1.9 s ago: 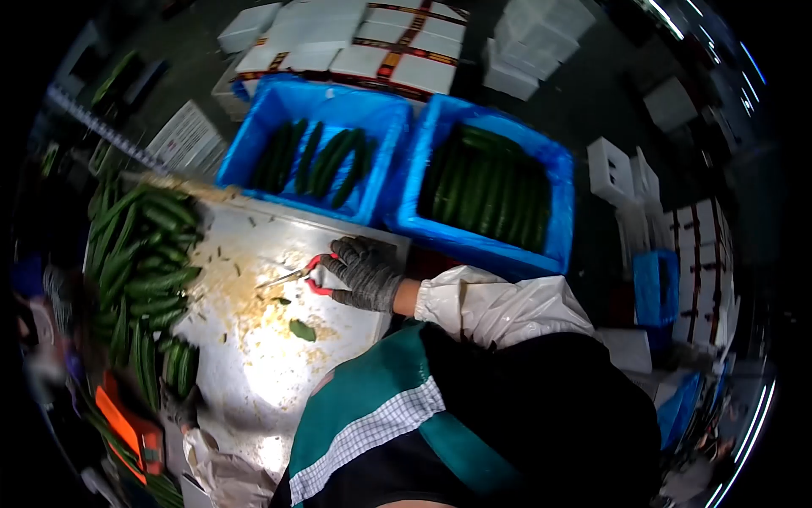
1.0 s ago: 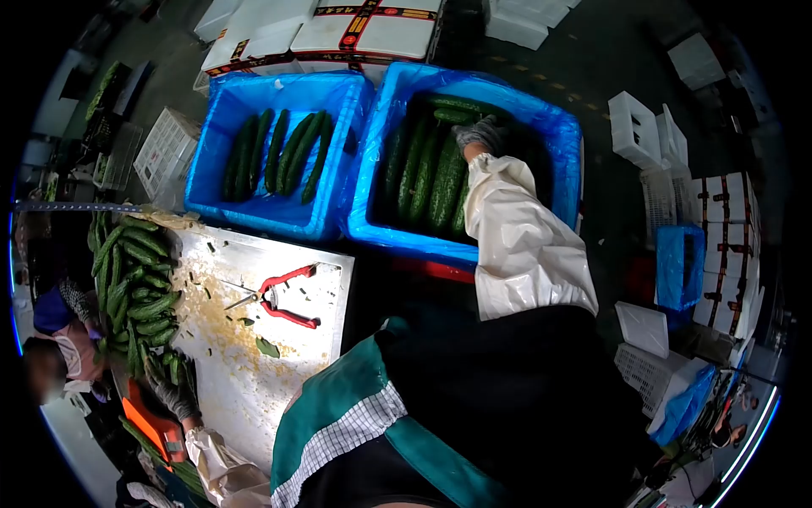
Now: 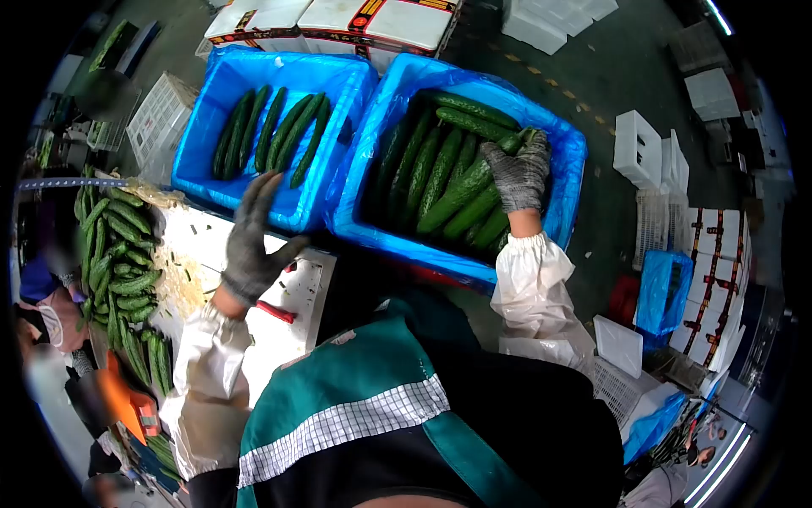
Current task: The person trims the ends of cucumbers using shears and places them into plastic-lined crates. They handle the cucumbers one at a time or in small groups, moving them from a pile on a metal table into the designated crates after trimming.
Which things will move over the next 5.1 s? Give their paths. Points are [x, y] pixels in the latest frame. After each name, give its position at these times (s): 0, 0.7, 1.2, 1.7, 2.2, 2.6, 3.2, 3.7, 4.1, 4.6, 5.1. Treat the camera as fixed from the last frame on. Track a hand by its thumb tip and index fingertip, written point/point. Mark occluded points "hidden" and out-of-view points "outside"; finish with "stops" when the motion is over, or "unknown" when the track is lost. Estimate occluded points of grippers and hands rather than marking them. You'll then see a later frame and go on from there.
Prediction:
red-handled shears: [266, 306] [266, 306] [266, 306] [266, 306] [266, 306] [235, 298] [246, 278] [221, 292] [217, 289] [215, 286] [208, 278]
bunch of three cucumbers: [472, 194] [193, 336] [220, 349] [217, 343] [207, 342] [211, 345] [206, 338] stops
left hand: [299, 243]/[279, 178] [201, 381]/[214, 286] [202, 370]/[209, 358] [208, 353]/[202, 338] [245, 354]/[196, 330] [224, 342]/[200, 324] [225, 344]/[189, 330] stops
right hand: [483, 146]/[525, 131] [149, 255]/[158, 220] [175, 298]/[191, 284] [177, 301]/[187, 296] [223, 297]/[222, 271] [275, 307]/[253, 278] [284, 281]/[253, 257] [253, 295]/[234, 271] [246, 291]/[232, 272] [242, 285]/[227, 268] [231, 277]/[224, 263]

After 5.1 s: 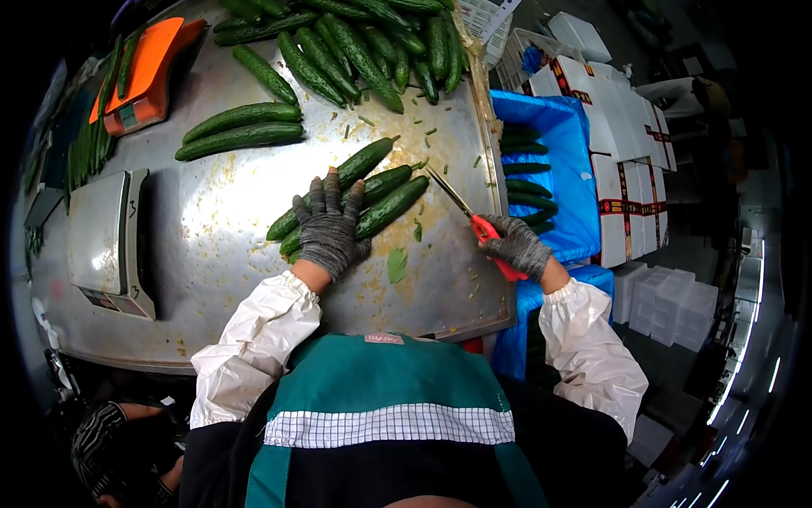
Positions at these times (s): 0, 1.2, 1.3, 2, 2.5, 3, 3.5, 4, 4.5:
red-handled shears: [476, 221] [457, 189] [451, 184] [437, 173] [467, 215] [421, 226] stops
bunch of three cucumbers: [354, 201] [351, 201] [352, 200] [348, 204] [338, 213] [331, 217] stops
left hand: [362, 242]/[358, 181] [363, 243]/[358, 182] [364, 245]/[358, 182] [366, 246]/[359, 183] [368, 231]/[360, 186] [285, 266]/[272, 248] [290, 258]/[288, 249] [291, 262]/[288, 260] [286, 261]/[289, 264]
right hand: [483, 247]/[474, 221] [468, 215]/[464, 208] [463, 207]/[459, 206] [446, 193]/[442, 191] [464, 230]/[482, 199] [361, 250]/[328, 218] [352, 251]/[314, 207] [351, 251]/[313, 211] [352, 253]/[321, 209]

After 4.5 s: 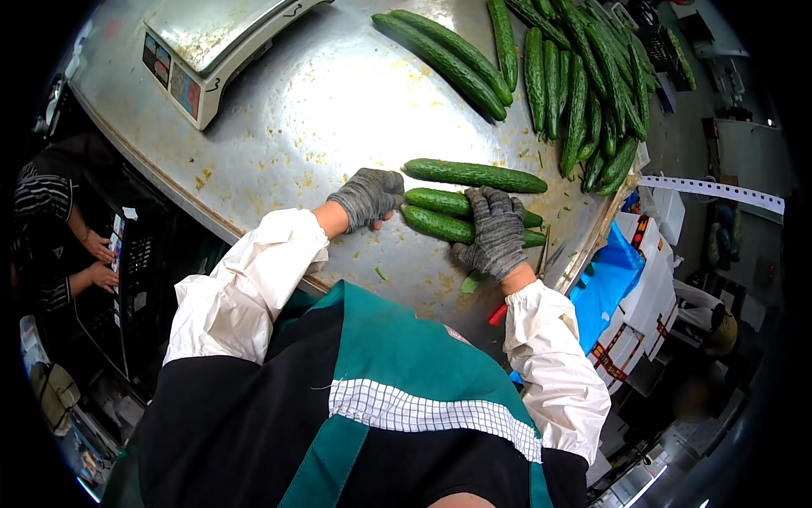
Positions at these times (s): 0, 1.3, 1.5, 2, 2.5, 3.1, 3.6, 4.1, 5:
bunch of three cucumbers: [473, 204] [480, 203] [482, 202] [486, 194] [434, 98] [447, 40] [448, 33] [489, 29] [489, 29]
long green cucumber: hidden hidden hidden hidden hidden hidden hidden [547, 449] [505, 416]
left hand: [402, 201]/[400, 205] [465, 296]/[468, 282] [490, 277]/[536, 261] [479, 231]/[532, 187] [399, 119]/[477, 103] [429, 55]/[494, 39] [437, 41]/[491, 30] [475, 57]/[525, 50] [505, 410]/[509, 423]
right hand: [460, 245]/[471, 191] [504, 249]/[535, 222] [534, 289]/[560, 279] [504, 273]/[506, 262] [453, 150]/[436, 145] [478, 73]/[460, 66] [491, 92]/[468, 91] [531, 429]/[529, 416] [484, 438]/[495, 439]

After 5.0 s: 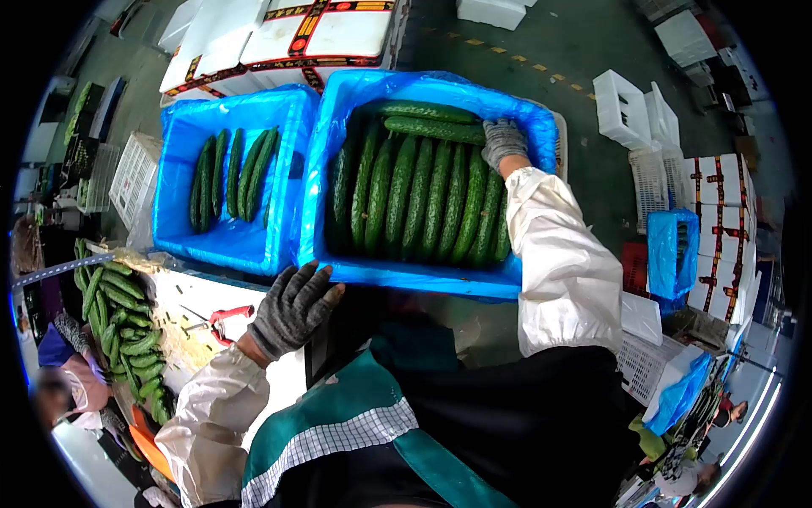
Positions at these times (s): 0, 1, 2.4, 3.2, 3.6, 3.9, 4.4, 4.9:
long green cucumber: [438, 130] [431, 230] [486, 243] [378, 258] [317, 256] [300, 262] [289, 268] [282, 282]
long green cucumber: [505, 222] [505, 222] [505, 222] [505, 222] [511, 199] [509, 192] [503, 217] [322, 257]
left hand: [320, 303]/[336, 287] [333, 214]/[352, 183] [387, 239]/[407, 174] [365, 264]/[376, 263] [316, 269]/[323, 245] [304, 274]/[314, 255] [291, 258]/[319, 258] [281, 270]/[320, 263]
right hand: [486, 150]/[488, 120] [496, 264]/[492, 230] [509, 289]/[523, 259] [528, 221]/[521, 216] [503, 231]/[517, 216] [497, 213]/[520, 192] [510, 235]/[509, 220] [342, 311]/[355, 261]

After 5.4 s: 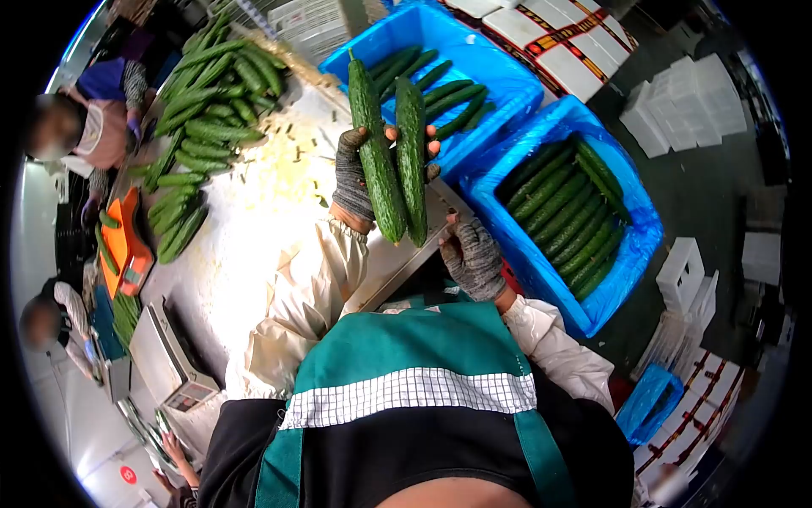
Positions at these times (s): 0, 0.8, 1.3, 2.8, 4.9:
red-handled shears: [348, 169] [348, 167] [358, 175] [373, 216] [372, 186]
long green cucumber: [376, 150] [246, 221] [257, 233] [250, 218] [201, 239]
long green cucumber: [411, 159] [277, 205] [267, 223] [273, 221] [213, 250]
left hand: [364, 128]/[399, 134] [240, 227]/[264, 227] [260, 267]/[270, 239] [269, 264]/[256, 236] [210, 253]/[209, 223]
right hand: [447, 240]/[452, 224] [362, 214]/[365, 178] [376, 209]/[372, 178] [385, 248]/[381, 232] [446, 216]/[466, 185]

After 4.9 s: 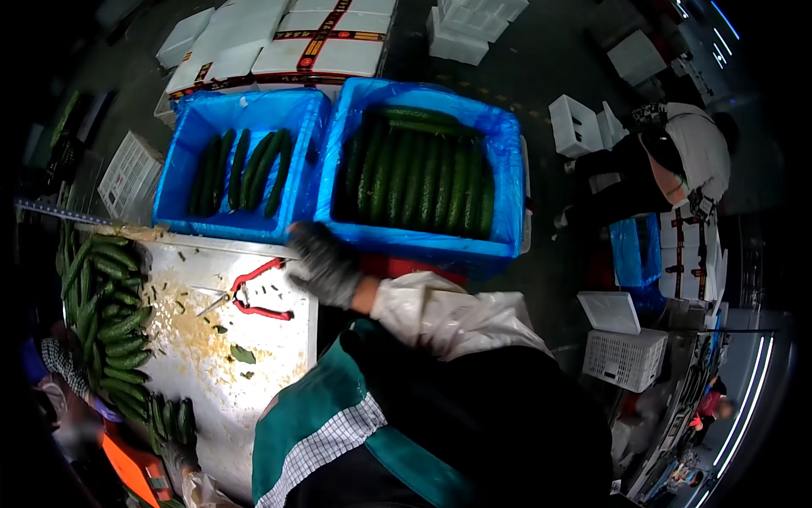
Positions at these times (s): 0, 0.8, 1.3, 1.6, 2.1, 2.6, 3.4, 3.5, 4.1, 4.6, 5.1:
bunch of three cucumbers: [367, 171] [367, 171] [366, 171] [365, 168] [365, 162] [367, 153] [351, 109] [328, 112] [199, 335] [221, 378] [219, 373]
left hand: [178, 421]/[162, 400] [281, 267]/[270, 266] [368, 209]/[356, 178] [367, 195]/[341, 171] [373, 193]/[337, 179] [373, 179]/[338, 171] [332, 119]/[328, 97] [301, 117]/[308, 98] [163, 364]/[176, 330] [200, 391]/[198, 365] [208, 385]/[190, 367]
right hand: [297, 273]/[293, 237] [414, 131]/[414, 130] [358, 108]/[374, 108] [352, 102]/[362, 105] [358, 106]/[360, 103] [373, 106]/[372, 108] [353, 18]/[344, 27] [326, 7]/[319, 15] [135, 261]/[142, 270] [176, 311]/[179, 320] [197, 319]/[204, 318]

